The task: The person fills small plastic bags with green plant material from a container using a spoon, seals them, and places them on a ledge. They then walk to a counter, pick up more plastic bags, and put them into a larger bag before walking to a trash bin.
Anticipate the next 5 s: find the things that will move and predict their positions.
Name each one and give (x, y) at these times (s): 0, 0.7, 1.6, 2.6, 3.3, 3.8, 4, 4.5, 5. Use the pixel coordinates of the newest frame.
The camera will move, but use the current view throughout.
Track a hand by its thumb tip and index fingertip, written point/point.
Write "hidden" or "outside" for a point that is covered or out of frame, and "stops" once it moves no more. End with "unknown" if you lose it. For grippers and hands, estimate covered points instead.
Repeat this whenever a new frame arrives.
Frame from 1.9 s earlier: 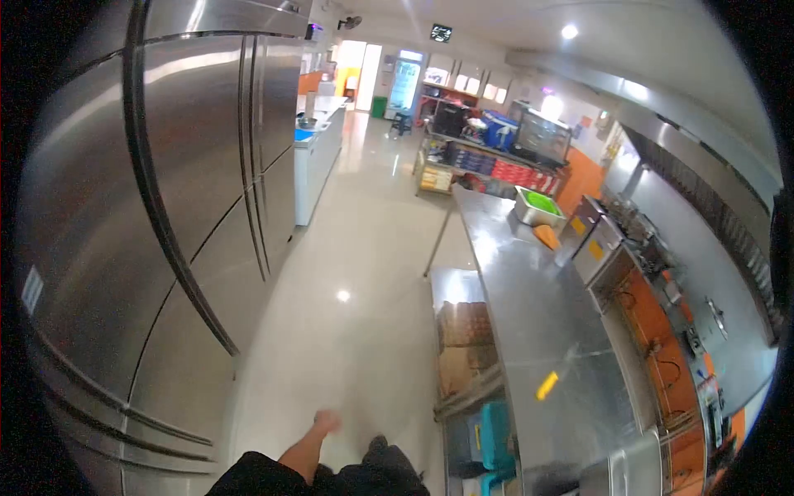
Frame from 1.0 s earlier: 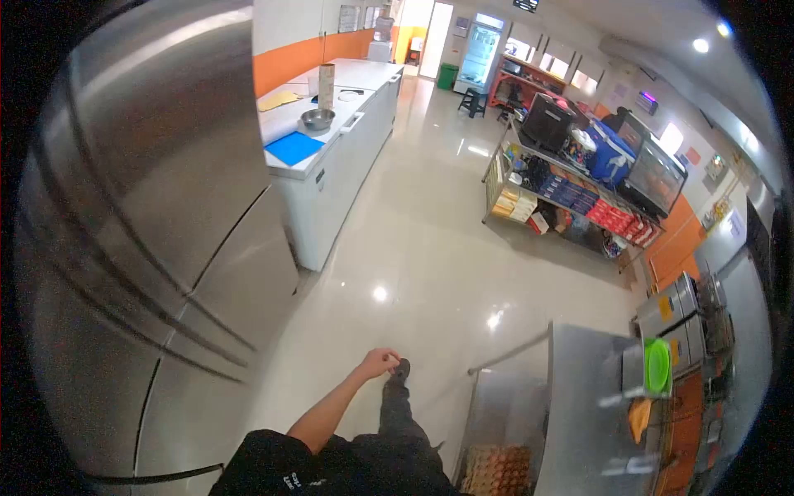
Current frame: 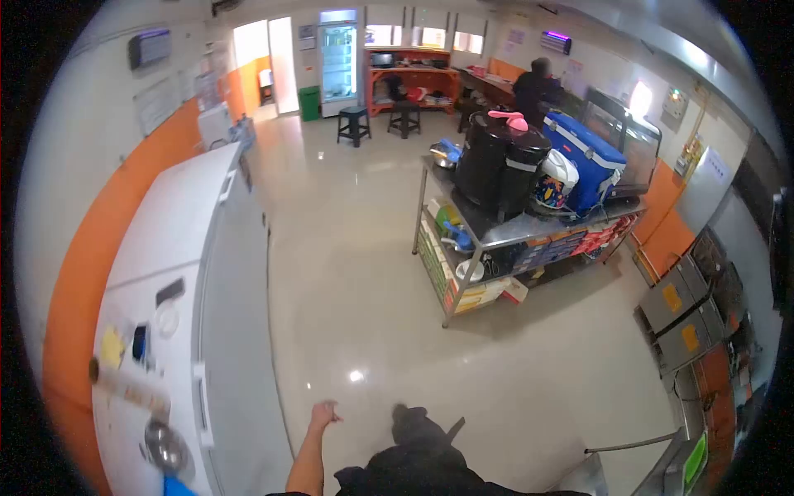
left hand: (332, 406)/(333, 407) (314, 286)/(316, 292) (363, 151)/(364, 154) (420, 106)/(421, 107) (429, 94)/(429, 96) (443, 91)/(442, 93) (439, 85)/(438, 88) (442, 82)/(441, 84) (448, 81)/(447, 83)
right hand: (472, 467)/(475, 468) (390, 160)/(390, 165) (423, 156)/(424, 159) (446, 125)/(445, 127) (453, 108)/(452, 109) (465, 97)/(465, 97) (464, 85)/(464, 86) (453, 88)/(453, 90) (450, 87)/(449, 91)

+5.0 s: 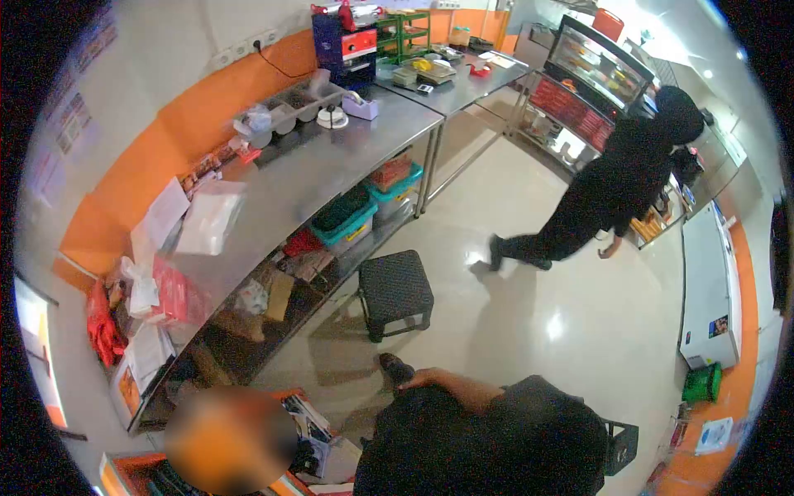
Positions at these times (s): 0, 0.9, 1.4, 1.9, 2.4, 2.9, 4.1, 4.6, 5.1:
large clear plastic bag: (257, 119) (257, 119) (257, 119) (257, 119) (257, 119) (259, 121) (266, 76) (251, 128) (260, 182)
left hand: (344, 426)/(344, 425) (354, 433)/(355, 428) (270, 327)/(271, 327) (205, 212)/(196, 210) (189, 220)/(187, 223) (193, 251)/(190, 255) (189, 246)/(187, 248) (232, 157)/(234, 156) (242, 179)/(242, 179)
right hand: (405, 389)/(419, 384) (414, 342)/(418, 342) (361, 299)/(363, 302) (305, 204)/(309, 207) (291, 160)/(293, 166) (251, 112)/(258, 108) (273, 64)/(268, 66) (249, 110)/(247, 117) (248, 146)/(248, 153)

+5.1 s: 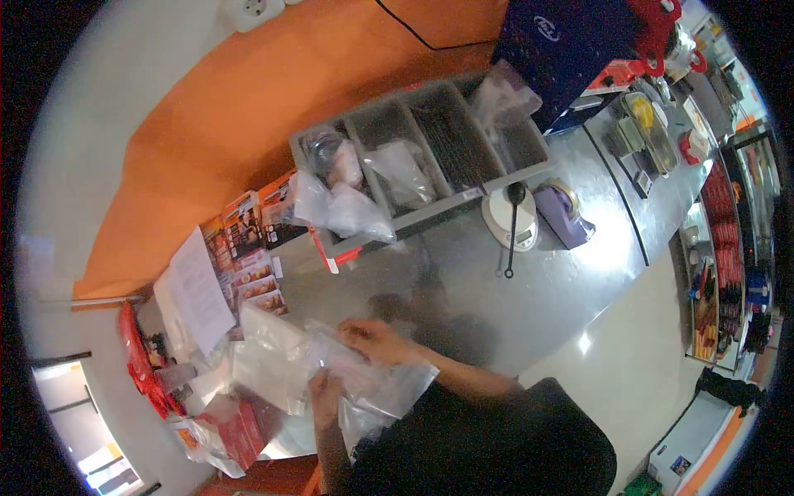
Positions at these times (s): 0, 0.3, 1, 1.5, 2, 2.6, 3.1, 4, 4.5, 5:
large clear plastic bag: (366, 378) (359, 362) (369, 361) (371, 361) (373, 369) (342, 380) (275, 408) (349, 462) (362, 443) (376, 464)
small clear zip bags: hidden hidden hidden hidden hidden hidden (303, 448) outside outside outside
left hand: (333, 376)/(334, 377) (339, 365)/(340, 365) (340, 364)/(342, 366) (350, 369)/(356, 371) (347, 366)/(351, 365) (297, 372)/(303, 375) (245, 424)/(248, 415) (346, 489)/(341, 482) (350, 462)/(347, 451) (368, 495)/(371, 474)
right hand: (342, 338)/(342, 337) (378, 360)/(375, 347) (372, 359)/(362, 334) (373, 380)/(352, 341) (351, 370)/(345, 361) (344, 389)/(337, 375) (309, 462)/(312, 457) outside outside outside

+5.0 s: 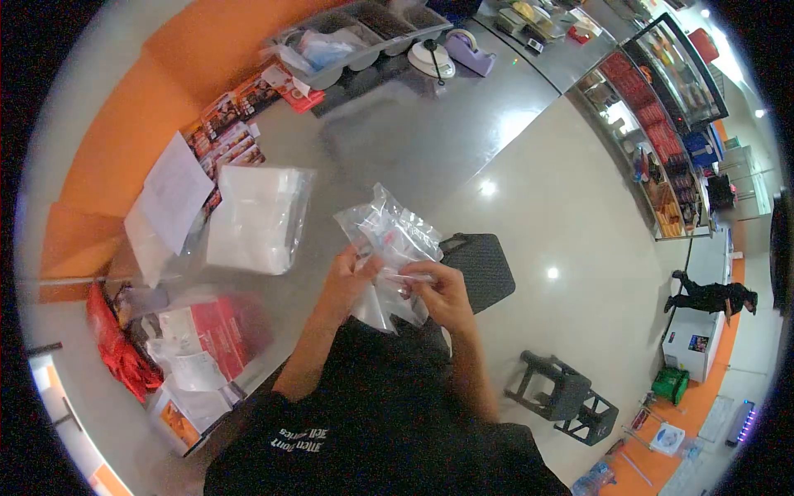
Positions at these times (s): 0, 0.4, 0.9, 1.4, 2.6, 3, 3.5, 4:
large clear plastic bag: (382, 242) (377, 236) (461, 259) (578, 359) (670, 301) (691, 304) (702, 307) (700, 346)
small clear zip bags: (412, 275) (414, 257) (501, 280) (597, 367) hidden hidden hidden hidden
left hand: (385, 259)/(380, 240) (387, 250)/(382, 236) (471, 279)/(466, 264) (572, 364)/(570, 352) (675, 301)/(670, 296) (690, 301)/(687, 295) (704, 305)/(702, 304) (701, 348)/(699, 347)
right hand: (410, 280)/(403, 272) (414, 262)/(409, 244) (513, 277)/(502, 271) (605, 368)/(597, 365) (673, 312)/(671, 312) (698, 313)/(696, 312) (702, 321)/(701, 320) (701, 357)/(699, 357)

